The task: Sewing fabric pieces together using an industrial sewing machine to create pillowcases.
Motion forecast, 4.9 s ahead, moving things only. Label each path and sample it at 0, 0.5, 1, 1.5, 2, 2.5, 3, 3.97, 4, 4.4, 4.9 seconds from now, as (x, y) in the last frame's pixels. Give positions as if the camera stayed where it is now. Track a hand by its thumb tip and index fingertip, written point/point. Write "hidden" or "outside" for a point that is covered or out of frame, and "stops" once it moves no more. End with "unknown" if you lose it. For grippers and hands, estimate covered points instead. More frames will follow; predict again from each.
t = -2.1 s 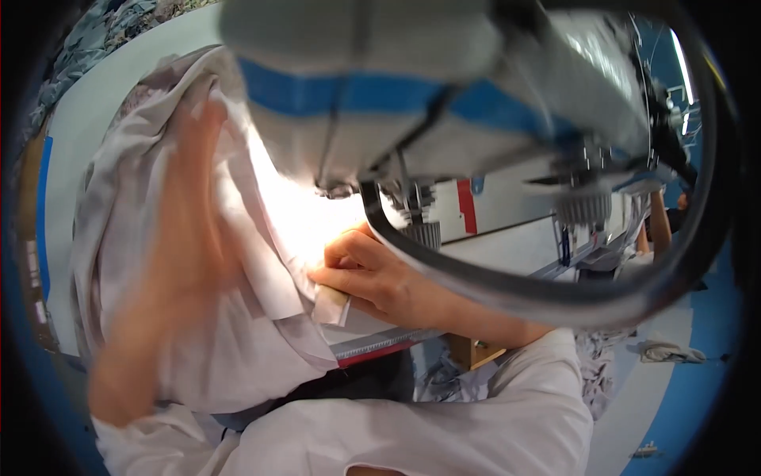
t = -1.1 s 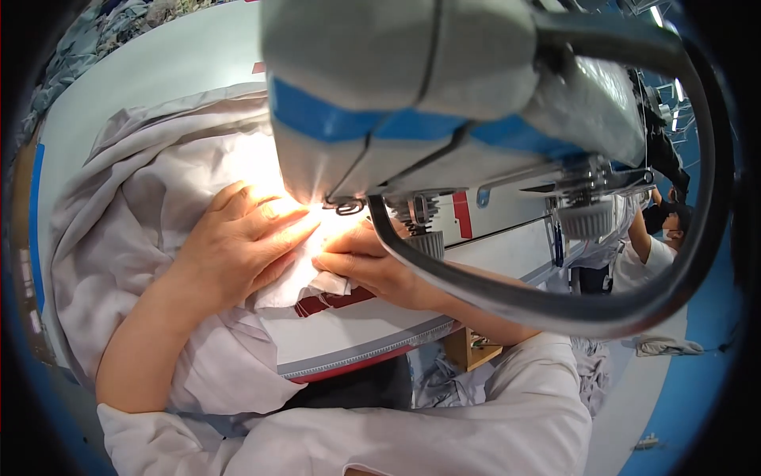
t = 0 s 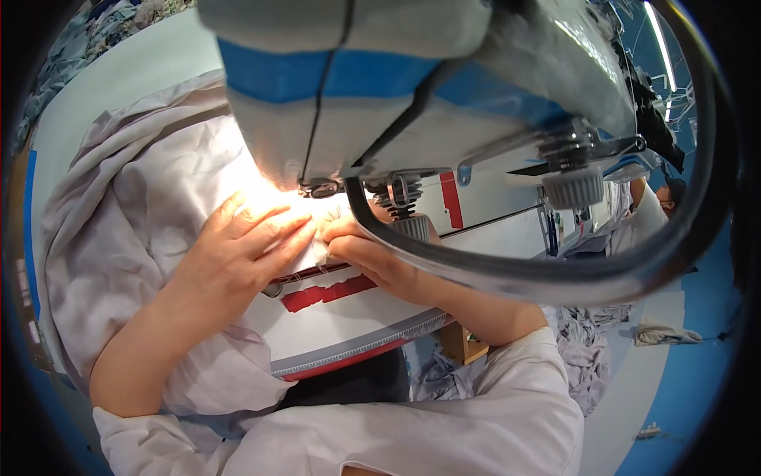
large pale gray fabric: (160, 214) (151, 206) (144, 207) (135, 215) (166, 250) (229, 358) (244, 362) (288, 366) stops
thin white ribbon strip: hidden hidden hidden hidden hidden hidden hidden hidden hidden (393, 304) (300, 358)
left hand: (276, 269)/(299, 232) (268, 256)/(290, 229) (260, 241)/(279, 217) (255, 233)/(274, 212) (131, 237)/(117, 201) (121, 323)/(96, 260) (252, 336)/(265, 290) (334, 300)/(362, 277) (341, 303)/(365, 284) (371, 383)/(381, 382) (302, 260)/(312, 247)
right hand: (344, 263)/(337, 254) (339, 248)/(322, 224) (357, 236)/(350, 216) (353, 241)/(347, 217) (339, 395)/(322, 387) outside/(265, 458) (339, 379)/(339, 370) (374, 276)/(377, 268) (375, 294)/(380, 286) (393, 187)/(383, 171) (361, 246)/(354, 231)

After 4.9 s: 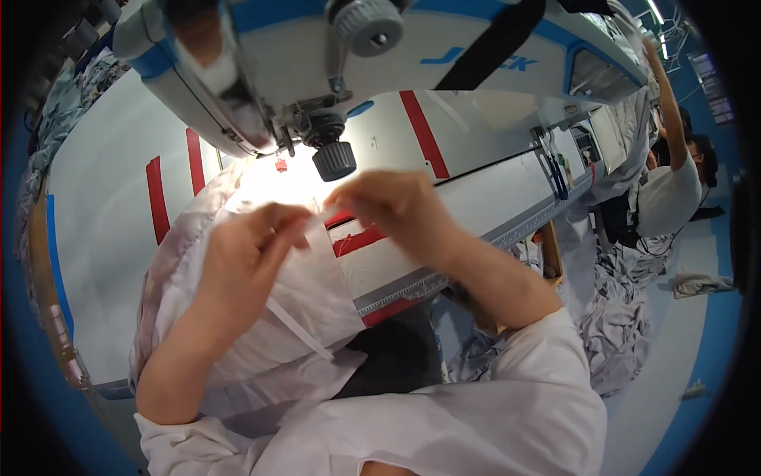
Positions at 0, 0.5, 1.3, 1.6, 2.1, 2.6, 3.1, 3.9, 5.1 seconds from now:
large pale gray fabric: (274, 297) (264, 282) (258, 287) (249, 281) (248, 284) (237, 307) (234, 312) (257, 275) (209, 236)
thin white ribbon strip: (283, 315) hidden hidden hidden hidden (212, 226) (212, 226) (213, 130) hidden
left hand: (289, 230)/(298, 216) (257, 208)/(274, 188) (258, 210)/(277, 185) (254, 205)/(269, 183) (253, 205)/(267, 192) (280, 332)/(287, 290) (343, 381)/(324, 395) (226, 135)/(206, 128) (168, 317)/(122, 282)
right hand: (345, 209)/(336, 196) (353, 198)/(349, 159) (315, 218)/(310, 196) (319, 184)/(322, 165) (322, 155)/(321, 127) (355, 359)/(359, 344) (354, 431)/(358, 418) (359, 366)/(349, 366) (320, 264)/(302, 265)

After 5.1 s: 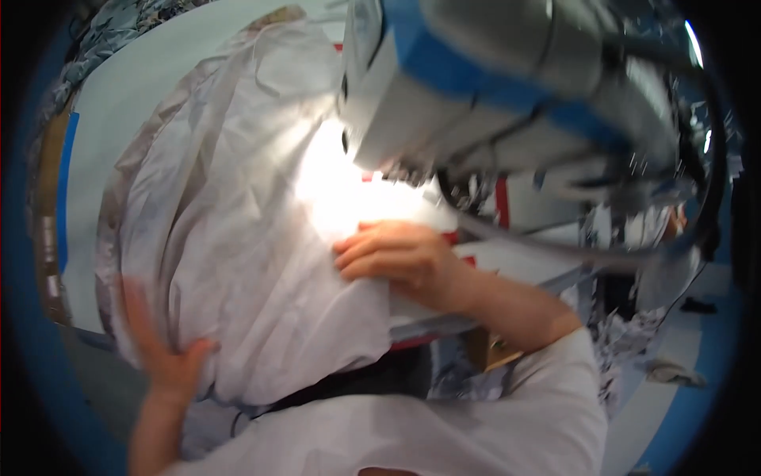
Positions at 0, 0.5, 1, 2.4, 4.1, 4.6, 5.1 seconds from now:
large pale gray fabric: (244, 226) (224, 279) (261, 278) (254, 198) (212, 337) (241, 413) (252, 364)
left hand: (178, 303)/(129, 253) (161, 94)/(155, 91) (209, 259)/(192, 239) (293, 32)/(274, 31) (218, 341)/(193, 324) unknown
right hand: (363, 287)/(346, 284) (257, 421)/(250, 372) (338, 427)/(338, 419) (356, 312)/(339, 308) outside outside outside

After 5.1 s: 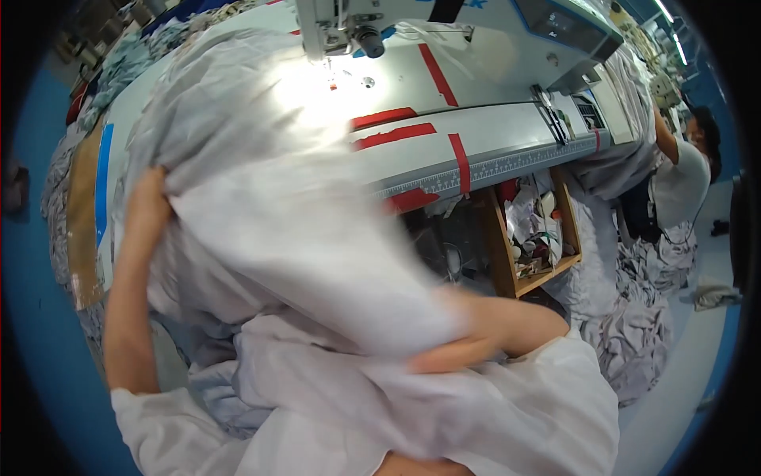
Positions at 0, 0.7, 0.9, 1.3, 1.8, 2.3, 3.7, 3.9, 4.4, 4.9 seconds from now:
large pale gray fabric: (268, 220) (246, 200) (254, 177) (257, 182) (285, 166) (280, 125) (245, 152) (238, 169) (312, 193) (252, 194)
left hand: (170, 190)/(173, 166) (338, 328)/(329, 326) (348, 348)/(342, 344) (353, 343)/(354, 336) (293, 79)/(281, 68) (288, 38)/(274, 41) (170, 222)/(154, 203) (172, 93)/(164, 87) (211, 149)/(201, 112) (375, 288)/(360, 293)
right hand: (423, 363)/(398, 344) (363, 291)/(352, 278) (376, 246)/(359, 227) (345, 303)/(335, 293) (380, 285)/(368, 282) (372, 242)/(362, 240) (349, 140)/(329, 133) (345, 129)/(328, 118) (306, 284)/(285, 240) (370, 336)/(377, 334)

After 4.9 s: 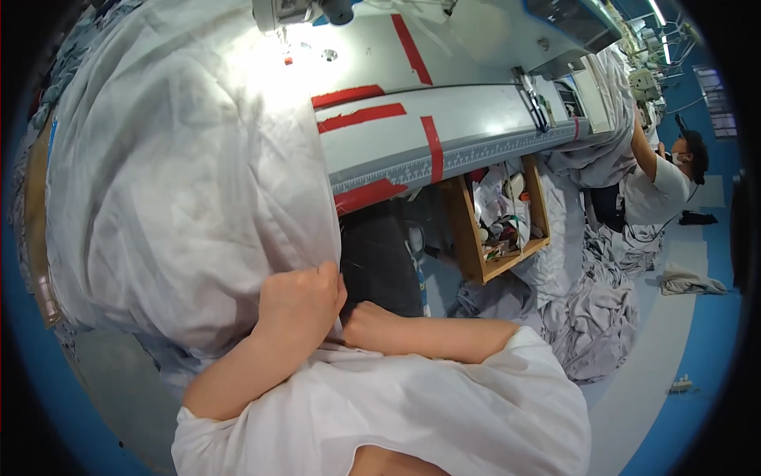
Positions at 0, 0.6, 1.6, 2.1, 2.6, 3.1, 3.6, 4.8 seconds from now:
large pale gray fabric: (196, 190) (220, 138) (218, 96) (198, 101) (180, 164) (229, 172) (182, 188) (217, 103)
left hand: (337, 290)/(321, 297) (240, 40)/(223, 25) outside outside (66, 172)/(61, 171) (140, 170)/(125, 115) (320, 288)/(300, 293) (242, 4)/(224, 9)
right hand: (335, 337)/(342, 334) (342, 283)/(329, 279) (312, 187)/(295, 189) (297, 145)/(273, 138) (286, 143)/(262, 132) (279, 197)/(247, 174) (323, 354)/(336, 349) (339, 226)/(323, 223)

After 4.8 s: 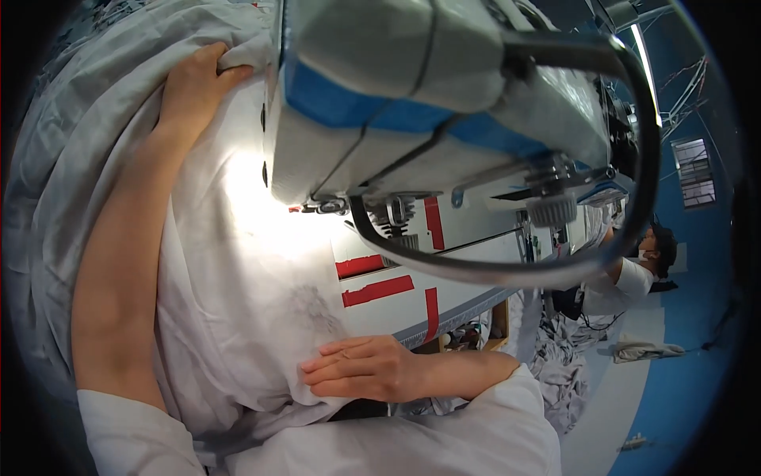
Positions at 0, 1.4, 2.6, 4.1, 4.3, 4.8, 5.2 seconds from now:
large pale gray fabric: (202, 232) (153, 271) (176, 347) (191, 214) (192, 197) (152, 241) (154, 263)
left hand: (247, 67)/(224, 66) (94, 108)/(91, 85) (318, 435)/(299, 445) (242, 34)/(229, 30) (243, 14)/(229, 13) (110, 364)/(82, 335) (72, 139)/(68, 108)
right hand: (334, 389)/(319, 385) (236, 431)/(228, 368) (337, 404)/(335, 394) (316, 341)/(300, 337) (313, 309)/(293, 304) (308, 295)/(285, 284) (322, 301)/(295, 284)

